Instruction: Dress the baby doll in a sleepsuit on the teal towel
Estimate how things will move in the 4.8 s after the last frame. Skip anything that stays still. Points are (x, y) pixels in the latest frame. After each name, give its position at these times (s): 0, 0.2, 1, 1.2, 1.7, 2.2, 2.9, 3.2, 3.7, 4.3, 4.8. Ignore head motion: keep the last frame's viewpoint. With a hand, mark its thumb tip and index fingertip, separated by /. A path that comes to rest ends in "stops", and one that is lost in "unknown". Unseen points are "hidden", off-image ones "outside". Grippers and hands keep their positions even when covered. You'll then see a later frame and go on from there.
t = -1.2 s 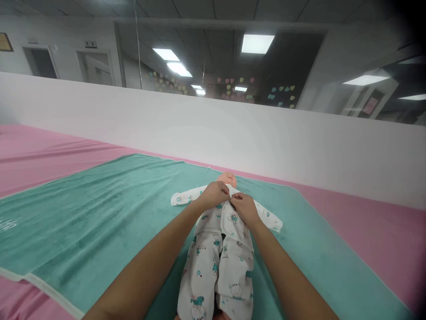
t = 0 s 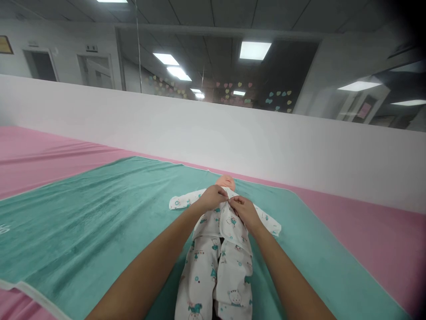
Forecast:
white patterned sleepsuit top: (223, 213) (223, 214) (222, 204) (222, 204) (224, 212) stops
left hand: (228, 199)/(227, 200) (227, 199)/(227, 200) (216, 208)/(222, 206) (216, 212)/(221, 212) (222, 218)/(225, 218) (223, 217)/(227, 215) (223, 212)/(226, 214) (226, 216)/(227, 214) (223, 215)/(227, 213) (222, 215)/(226, 217) (220, 215)/(225, 208)
right hand: (231, 201)/(229, 204) (230, 201)/(228, 204) (220, 218)/(223, 212) (225, 216)/(225, 209) (232, 217)/(231, 219) (234, 212)/(232, 220) (230, 216)/(227, 219) stops

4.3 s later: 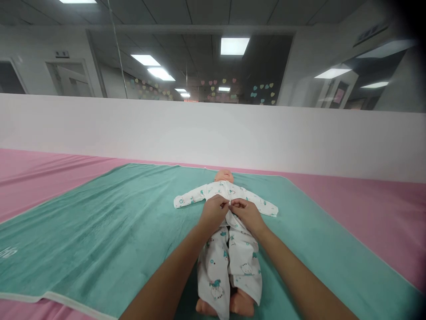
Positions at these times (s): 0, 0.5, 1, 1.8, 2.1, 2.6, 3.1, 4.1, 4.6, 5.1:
white patterned sleepsuit pants: (229, 259) (229, 259) (229, 259) (229, 259) (229, 259) (229, 259) (229, 259) (248, 272) (264, 299) (250, 310)
left hand: (226, 204)/(229, 206) (224, 205)/(227, 198) (226, 203)/(226, 199) (196, 197)/(195, 191) (179, 195)/(174, 196) (181, 194)/(180, 190) (169, 196)/(169, 195) (213, 313)/(213, 286) (213, 304)/(218, 295) outside/(207, 309)
right hand: (231, 207)/(230, 206) (232, 205)/(229, 205) (232, 202)/(231, 206) (258, 202)/(259, 200) (272, 204)/(276, 209) (276, 199)/(277, 195) (286, 205)/(288, 196) (259, 307)/(265, 305) outside outside

